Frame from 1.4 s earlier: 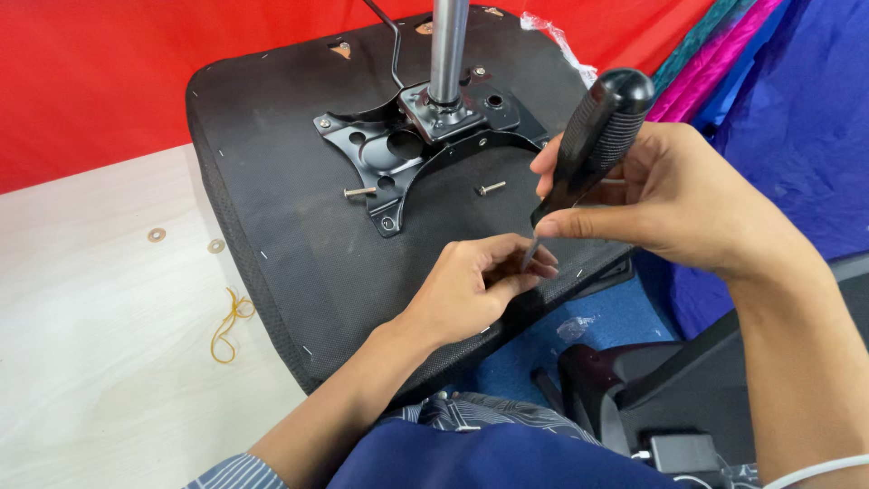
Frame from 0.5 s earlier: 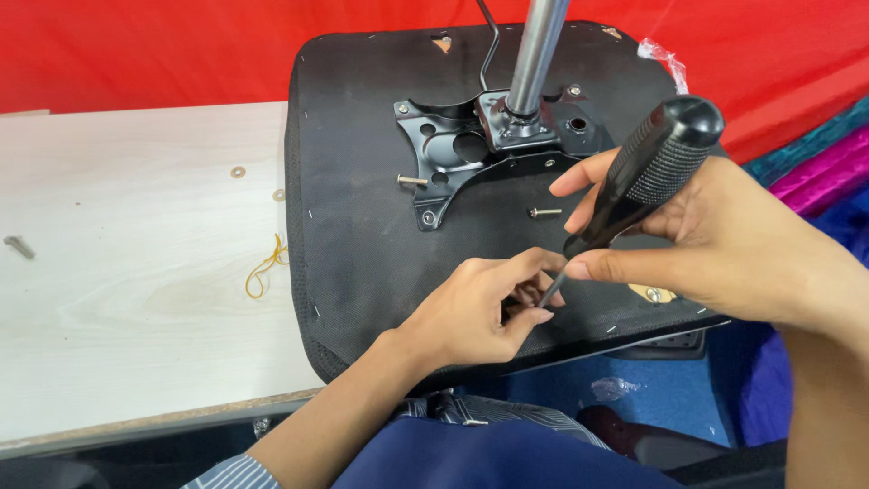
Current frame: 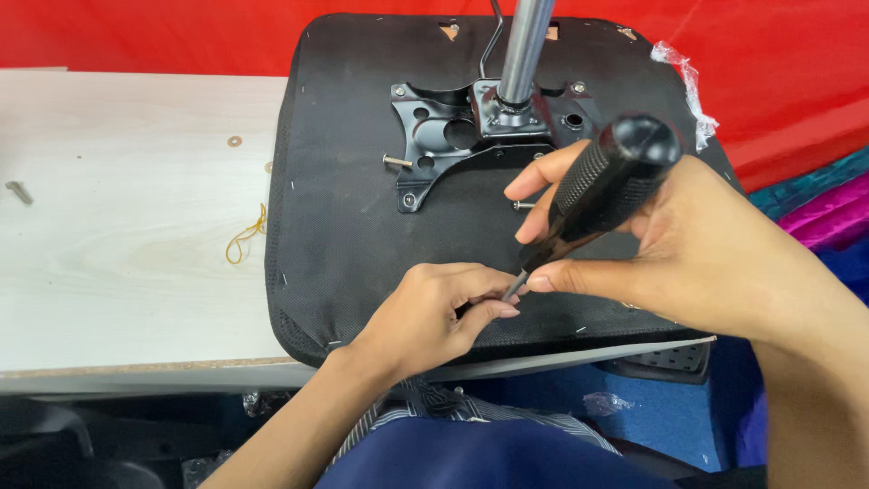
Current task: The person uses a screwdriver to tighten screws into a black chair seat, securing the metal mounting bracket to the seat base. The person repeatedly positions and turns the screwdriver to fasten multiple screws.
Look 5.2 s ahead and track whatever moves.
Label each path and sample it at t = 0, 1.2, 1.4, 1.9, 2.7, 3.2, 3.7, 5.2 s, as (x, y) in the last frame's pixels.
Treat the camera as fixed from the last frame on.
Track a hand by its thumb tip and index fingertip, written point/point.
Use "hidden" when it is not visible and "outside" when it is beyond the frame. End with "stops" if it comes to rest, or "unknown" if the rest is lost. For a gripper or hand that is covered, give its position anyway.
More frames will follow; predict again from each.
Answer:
black-handled screwdriver: (587, 206) (601, 206) (568, 190) (559, 183) (538, 174) (596, 179) (600, 164) (602, 159)
left hand: (507, 309)/(517, 292) (528, 315)/(548, 311) (531, 317)/(542, 305) (523, 310)/(537, 305) (520, 305)/(525, 293) (513, 301)/(526, 285) (518, 312)/(547, 288) (525, 307)/(532, 294)
right hand: (547, 280)/(529, 209) (551, 280)/(539, 200) (545, 262)/(547, 184) (525, 270)/(513, 200) (507, 262)/(503, 178) (526, 258)/(527, 182) (554, 267)/(536, 160) (568, 246)/(569, 144)

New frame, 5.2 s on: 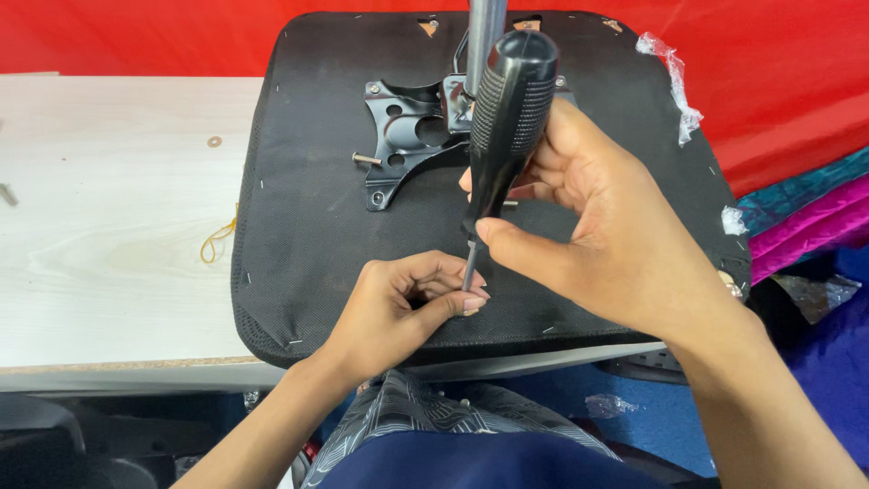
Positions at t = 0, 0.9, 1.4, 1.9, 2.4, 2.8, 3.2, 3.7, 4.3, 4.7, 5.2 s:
black-handled screwdriver: (505, 143) (505, 146) (514, 146) (522, 170) (554, 145) (534, 158) (530, 144) (549, 172) (515, 167) (537, 171) (500, 157)
left hand: (469, 299)/(477, 286) (468, 303)/(476, 284) (467, 300)/(485, 282) (463, 298)/(474, 275) (471, 296)/(509, 274) (469, 305)/(486, 295) (459, 304)/(502, 273) (477, 309)/(497, 286) (481, 312)/(492, 290) (467, 296)/(488, 267) (476, 296)/(498, 290)
right hand: (478, 233)/(473, 128) (475, 230)/(466, 145) (483, 232)/(464, 144) (455, 253)/(448, 176) (500, 243)/(483, 146) (481, 248)/(477, 175) (482, 219)/(466, 121) (461, 256)/(456, 181) (472, 245)/(472, 166) (478, 240)/(468, 174) (458, 243)/(460, 173)

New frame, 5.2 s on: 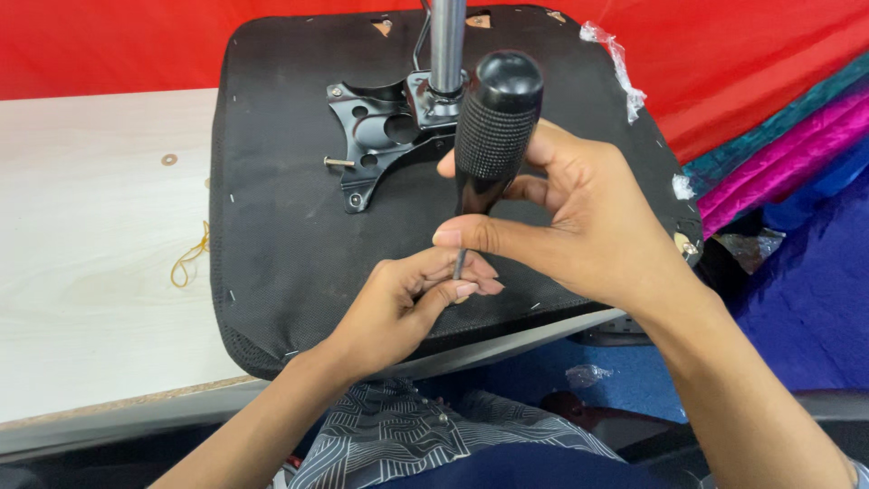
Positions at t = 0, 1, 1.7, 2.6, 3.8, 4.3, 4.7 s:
black-handled screwdriver: (489, 152) (470, 175) (499, 166) (446, 148) (458, 116) (469, 156) (459, 133)
left hand: (471, 287)/(491, 279) (454, 296)/(463, 291) (451, 285)/(468, 276) (445, 283)/(459, 268) (447, 270)/(464, 251) (460, 278)/(476, 260) (454, 261)/(471, 265)
right hand: (457, 238)/(451, 171) (432, 251)/(427, 167) (437, 229)/(439, 148) (428, 228)/(414, 160) (442, 190)/(479, 28) (426, 229)/(433, 143) (423, 219)/(469, 96)

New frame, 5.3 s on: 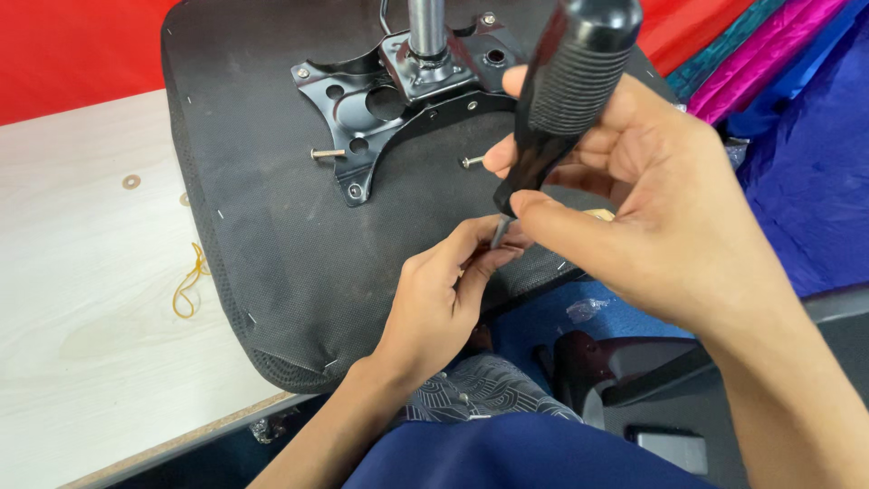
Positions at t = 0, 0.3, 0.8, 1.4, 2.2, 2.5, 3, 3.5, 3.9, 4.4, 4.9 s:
black-handled screwdriver: (559, 106) (582, 108) (594, 119) (559, 126) (540, 129) (567, 158) (639, 131) (724, 133) (756, 122) (777, 95) (779, 104)
silver screw: hidden hidden hidden hidden hidden (479, 275) (469, 270) (474, 266) (431, 209) (446, 204) (461, 198)
left hand: (495, 254)/(513, 228) (499, 257)/(514, 235) (507, 260)/(534, 252) (507, 271)/(527, 258) (504, 267)/(497, 250) (487, 250)/(505, 236) (502, 282)/(508, 222) (500, 283)/(496, 249) (464, 223)/(455, 192) (523, 194)/(526, 176) (588, 214)/(629, 153)
right hand: (518, 202)/(516, 92) (512, 195)/(529, 98) (526, 198)/(534, 139) (535, 230)/(513, 154) (522, 222)/(485, 128) (512, 230)/(486, 174) (572, 212)/(580, 122) (649, 179)/(697, 79) (707, 164)/(753, 102) (711, 158)/(755, 91) (714, 146)/(762, 92)

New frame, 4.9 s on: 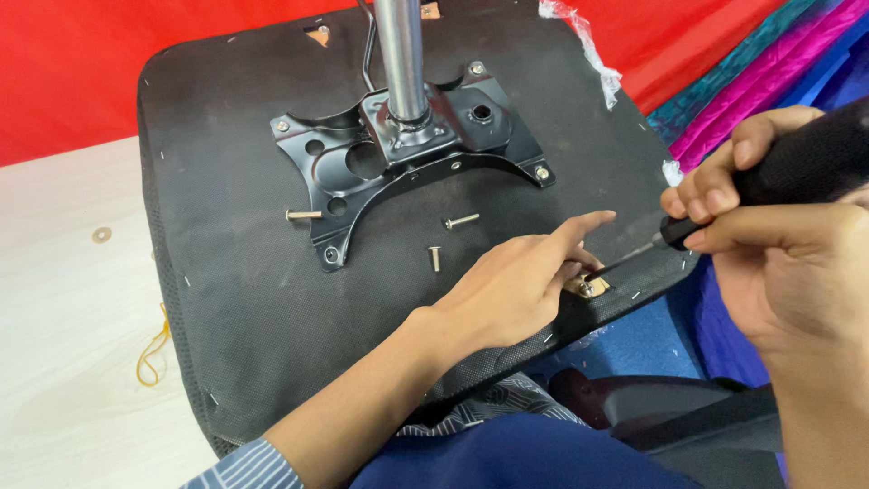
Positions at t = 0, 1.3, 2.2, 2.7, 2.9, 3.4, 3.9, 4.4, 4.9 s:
black-handled screwdriver: (760, 183) (774, 167) (691, 191) (818, 185) (810, 157) (821, 177) (809, 145) (796, 156) (786, 132)
left hand: (568, 274)/(610, 214) (596, 271)/(646, 244) (602, 285)/(607, 273) (632, 272)/(650, 274) (618, 271)/(657, 264) (623, 274)/(658, 259) (642, 261)/(670, 240) (634, 264)/(656, 246) (636, 264)/(656, 250)
right hand: (694, 220)/(742, 170) (727, 170)/(754, 195) (634, 171)/(637, 187) (866, 205)/(775, 217) (830, 117)/(759, 158) (824, 125)/(793, 180) (849, 119)/(768, 138) (720, 131)/(744, 139) (735, 129)/(740, 145)

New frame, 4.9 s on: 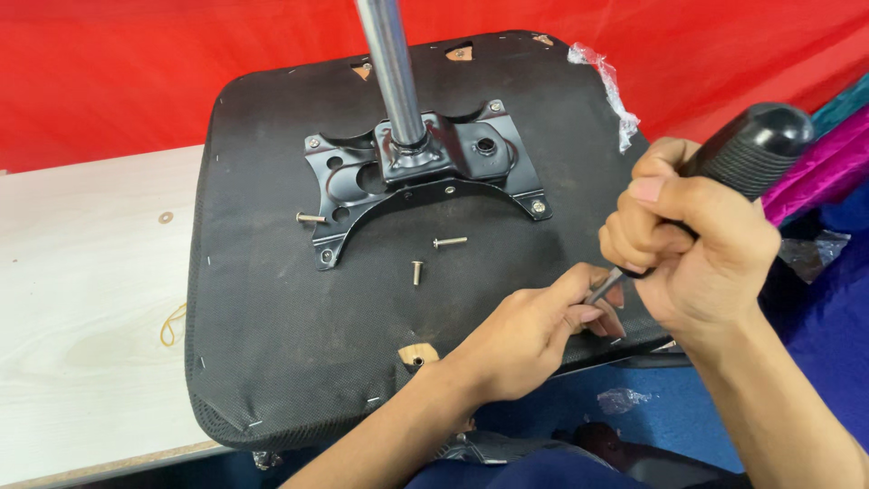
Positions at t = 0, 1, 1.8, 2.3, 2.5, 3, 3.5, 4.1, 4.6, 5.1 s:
black-handled screwdriver: (706, 190) (716, 230) (756, 250) (737, 246) (744, 236) (727, 227) (708, 238) (715, 227) (648, 201) (676, 201)
left hand: (587, 310)/(610, 299) (584, 322)/(611, 302) (586, 325)/(617, 306) (587, 324)/(598, 309) (594, 318)/(613, 296) (556, 307)/(597, 291) (567, 312)/(588, 300) (551, 310)/(596, 301) (584, 312)/(587, 291) (583, 308)/(589, 282)
right hand: (659, 183)/(662, 199) (692, 242)/(724, 199) (679, 247)/(708, 268) (669, 206)/(685, 223) (675, 199)/(703, 223) (687, 205)/(726, 171) (633, 210)/(641, 245) (642, 244)/(663, 269) (612, 186)/(631, 144) (620, 161)/(629, 187)

